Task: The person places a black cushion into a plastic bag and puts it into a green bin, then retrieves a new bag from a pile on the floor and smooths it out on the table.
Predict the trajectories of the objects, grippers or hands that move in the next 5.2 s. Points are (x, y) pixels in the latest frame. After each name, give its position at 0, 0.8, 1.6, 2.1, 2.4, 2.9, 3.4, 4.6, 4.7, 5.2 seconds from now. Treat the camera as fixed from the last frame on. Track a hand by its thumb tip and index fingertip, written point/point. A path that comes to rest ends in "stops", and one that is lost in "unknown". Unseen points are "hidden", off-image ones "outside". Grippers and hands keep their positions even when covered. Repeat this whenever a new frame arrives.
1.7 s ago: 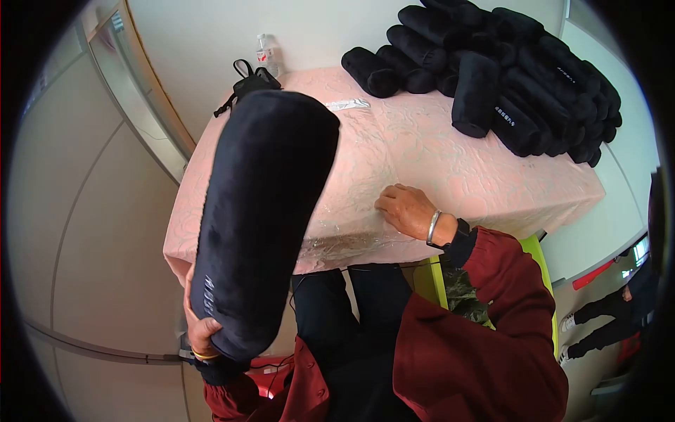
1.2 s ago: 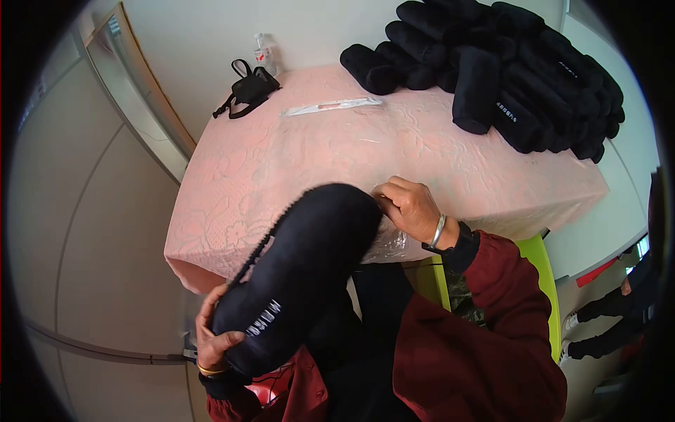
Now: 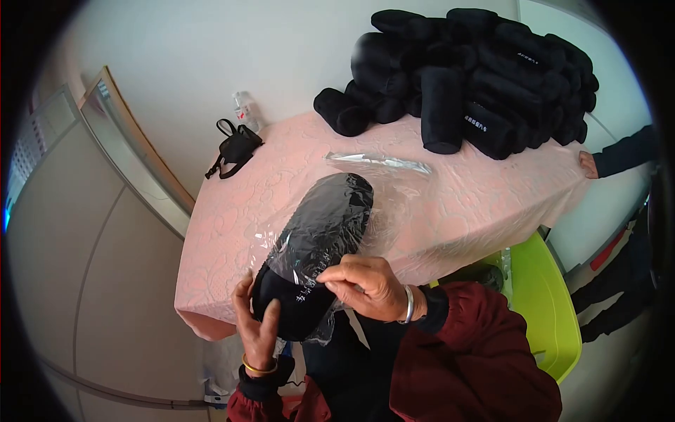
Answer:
black cylindrical cushion: (313, 253) (342, 235) (355, 252) (347, 255) (354, 251) (339, 237) (356, 243) (355, 234) stops
clear plastic bag with white handle: (337, 234) (358, 230) (365, 249) (352, 256) (356, 258) (340, 242) (360, 244) stops
left hand: (280, 307)/(250, 275) (292, 288)/(286, 255) (310, 298)/(289, 256) (296, 288)/(268, 245) (301, 281)/(291, 250) (275, 265)/(268, 236) (292, 272)/(288, 240) (301, 257)/(299, 235) (299, 255)/(299, 232) (291, 244)/(296, 229)
right hand: (329, 286)/(321, 280) (324, 323)/(314, 317) (349, 271)/(334, 229) (378, 204)/(378, 165) (414, 198)/(413, 185) (417, 235)/(415, 180) (346, 287)/(318, 237) (405, 220)/(394, 172) (399, 213)/(393, 172) (363, 262)/(354, 209)

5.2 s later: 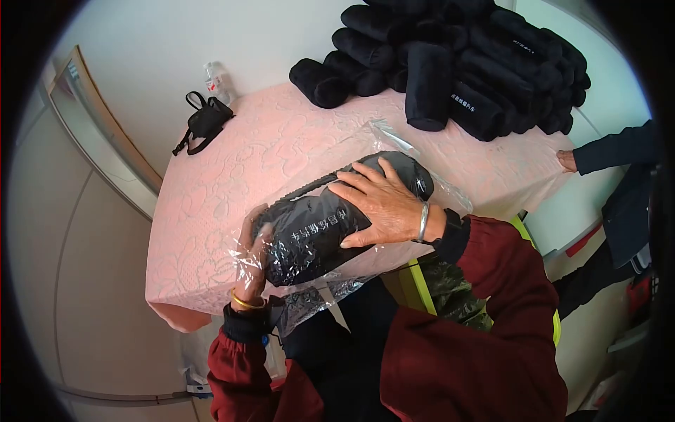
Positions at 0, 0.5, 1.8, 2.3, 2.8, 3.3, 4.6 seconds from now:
black cylindrical cushion: (335, 218) (327, 220) (293, 195) (319, 219) (322, 219) (311, 223) (321, 209)
clear plastic bag with white handle: (340, 224) (327, 221) (292, 210) (319, 228) (325, 226) (318, 224) (327, 204)
left hand: (267, 227)/(271, 209) (225, 244)/(239, 239) (176, 230)/(206, 205) (234, 253)/(232, 227) (256, 255)/(241, 233) (239, 267)/(225, 208) (248, 250)/(238, 218)
right hand: (347, 244)/(336, 186) (345, 218)/(342, 163) (373, 216)/(371, 169) (363, 200)/(368, 168) (343, 178)/(342, 144) (358, 173)/(344, 138) (407, 168)/(399, 133)

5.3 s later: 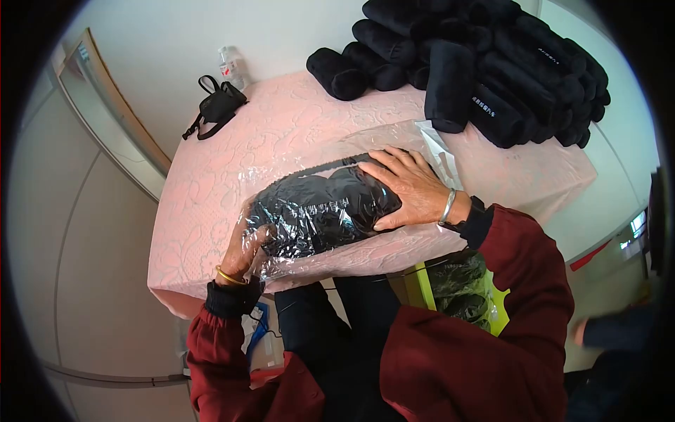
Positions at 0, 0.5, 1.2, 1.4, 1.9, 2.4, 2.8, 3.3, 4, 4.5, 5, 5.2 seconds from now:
black cylindrical cushion: (337, 206) (333, 200) (335, 202) (331, 201) (324, 205) (338, 195) (346, 194) (353, 194) (377, 213) (390, 230) (478, 257) (490, 275)
clear plastic bag with white handle: (343, 206) (338, 203) (340, 198) (335, 196) (326, 200) (339, 193) (351, 191) (359, 192) (390, 210) (408, 226) (485, 253) (491, 271)
left hand: (273, 237)/(266, 201) (272, 244)/(261, 201) (390, 218)/(361, 160) (377, 238)/(352, 166) (315, 249)/(294, 176) (301, 250)/(298, 175) (293, 255)/(295, 178) (281, 260)/(294, 179) (305, 285)/(288, 202) (312, 301)/(299, 217) (399, 306)/(416, 257) (397, 298)/(416, 254)
right hand: (383, 226)/(365, 164) (394, 223)/(381, 156) (393, 249)/(366, 192) (377, 231)/(362, 165) (395, 232)/(369, 165) (388, 229)/(369, 161) (397, 230)/(370, 161) (400, 218)/(384, 155) (378, 297)/(389, 252) (366, 303)/(374, 256) (451, 294)/(450, 268) (483, 296)/(485, 278)

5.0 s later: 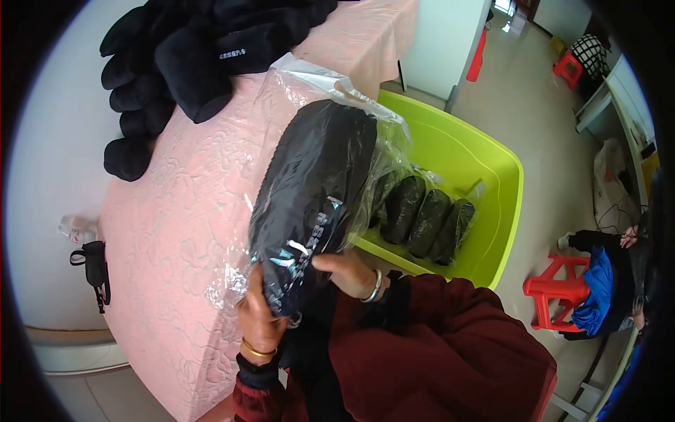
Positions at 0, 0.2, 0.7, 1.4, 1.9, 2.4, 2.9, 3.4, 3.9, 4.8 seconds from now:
black cylindrical cushion: (311, 200) (354, 192) (404, 205) (384, 196) (381, 189) (382, 192) (389, 194) hidden hidden hidden
clear plastic bag with white handle: (313, 190) (351, 187) (404, 203) (386, 194) (383, 188) (384, 192) (391, 193) hidden hidden hidden
left hand: (295, 301)/(255, 262) (285, 299)/(250, 263) (234, 324)/(191, 296) (234, 317)/(190, 293) (229, 306)/(193, 284) (227, 306)/(192, 285) (229, 314)/(189, 292) (225, 324)/(185, 301) (229, 361)/(203, 362) (283, 356)/(281, 354)
right hand: (312, 263)/(299, 234) (364, 218)/(354, 197) (402, 210)/(401, 212) (386, 207)/(391, 206) (378, 204)/(381, 193) (390, 208)/(402, 207) (382, 206)/(387, 205) (305, 250)/(299, 246) (237, 309)/(208, 313) (210, 314)/(182, 340)

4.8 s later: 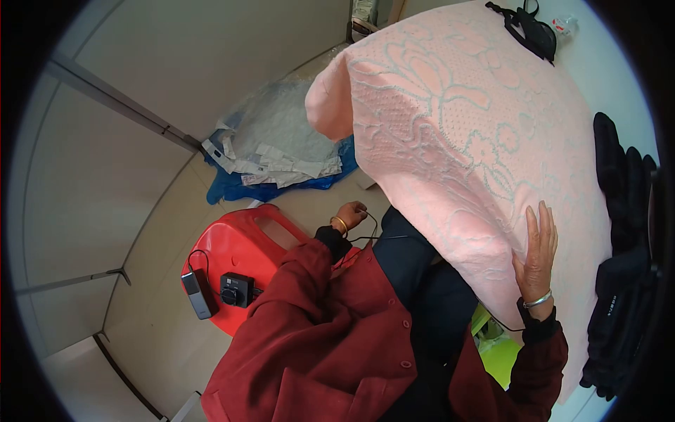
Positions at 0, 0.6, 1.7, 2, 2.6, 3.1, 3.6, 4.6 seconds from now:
clear plastic bag with white handle: hidden hidden (297, 142) (299, 142) (293, 140) (273, 102) (285, 119) (531, 180)
left hand: (367, 214)/(366, 208) (337, 204)/(334, 203) (319, 166)/(310, 171) (323, 169)/(319, 171) (320, 167)/(319, 169) (302, 98)/(291, 85) (294, 142)/(290, 130) (534, 315)/(567, 275)
right hand: (524, 251)/(530, 209) (521, 246)/(532, 201) (508, 236)/(530, 193) (508, 237)/(531, 197) (507, 240)/(531, 196) (509, 270)/(536, 219) (517, 259)/(532, 225) (579, 288)/(578, 263)

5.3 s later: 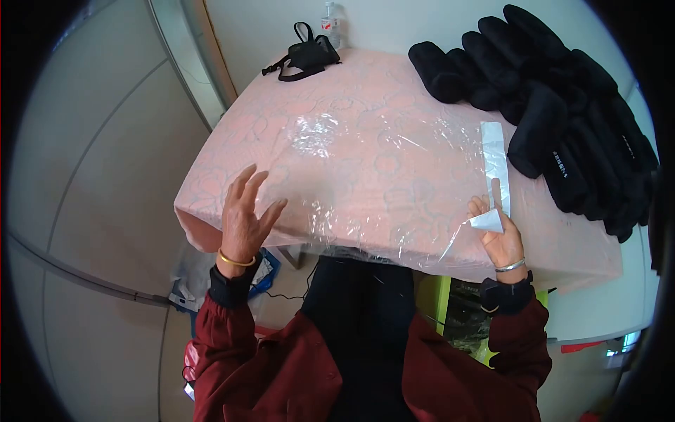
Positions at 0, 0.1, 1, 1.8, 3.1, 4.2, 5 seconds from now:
clear plastic bag with white handle: (395, 185) (388, 189) (368, 194) (362, 185) (380, 184) (396, 200) (387, 191)
left hand: (285, 206)/(270, 175) (272, 212)/(252, 185) (331, 282)/(328, 266) (379, 257)/(393, 229) (431, 260)/(426, 210) (293, 234)/(279, 191) (312, 214)/(294, 173)
right hand: (495, 206)/(485, 190) (495, 207)/(484, 193) (478, 251)/(487, 224) (418, 263)/(416, 223) (410, 254)/(421, 212) (464, 284)/(484, 242) unknown

